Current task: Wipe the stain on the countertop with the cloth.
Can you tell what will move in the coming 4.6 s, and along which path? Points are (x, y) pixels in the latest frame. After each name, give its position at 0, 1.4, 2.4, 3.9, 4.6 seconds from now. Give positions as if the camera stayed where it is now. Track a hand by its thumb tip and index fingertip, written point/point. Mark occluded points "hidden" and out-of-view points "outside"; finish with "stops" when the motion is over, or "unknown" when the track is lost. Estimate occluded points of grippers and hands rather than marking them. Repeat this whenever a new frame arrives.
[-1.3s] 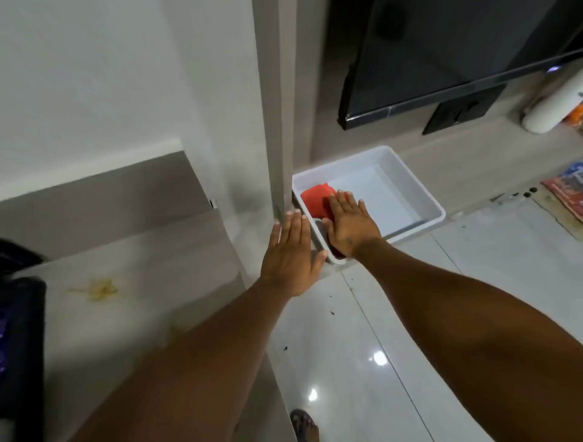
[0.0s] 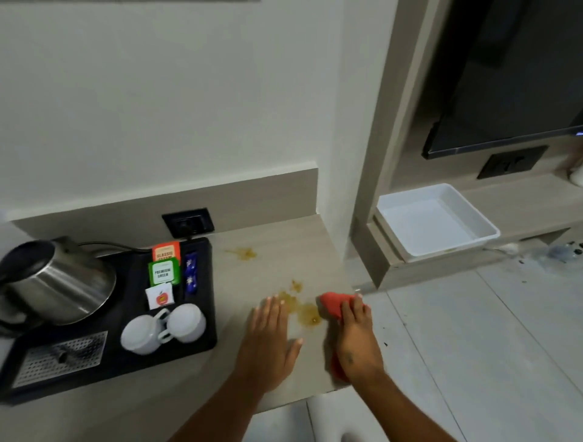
red cloth: (337, 319) (311, 261) (264, 245) (244, 251) (242, 265)
left hand: (300, 338)/(282, 303) (269, 362)/(246, 328) stops
right hand: (343, 330)/(348, 297) (301, 256)/(300, 243) (256, 248)/(248, 239) (233, 258)/(224, 251) (236, 272)/(223, 269)

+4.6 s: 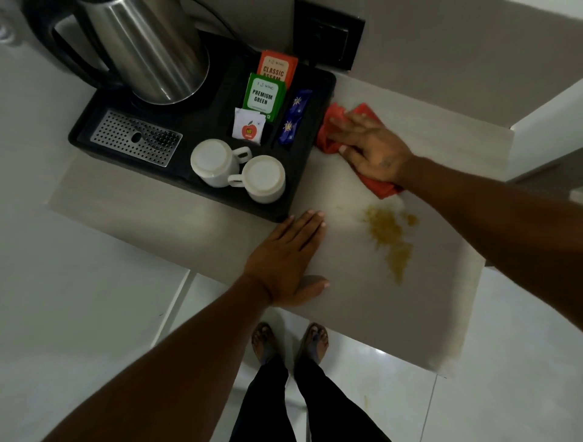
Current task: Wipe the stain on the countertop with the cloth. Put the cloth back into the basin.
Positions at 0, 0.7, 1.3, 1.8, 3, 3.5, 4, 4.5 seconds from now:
red cloth: (357, 144) (433, 235) (429, 290) (381, 203) (424, 272) (430, 301) (544, 298) outside
left hand: (326, 278)/(320, 221) (325, 277)/(318, 223) (316, 281)/(311, 228) (309, 283)/(307, 231) (310, 287)/(318, 243) (289, 276)/(295, 233) (432, 280)/(443, 229) outside
right hand: (345, 150)/(331, 135) (422, 235)/(412, 210) (415, 275)/(431, 250) (365, 198)/(372, 174) (407, 251)/(430, 234) (424, 290)/(434, 267) (547, 308)/(566, 265) outside

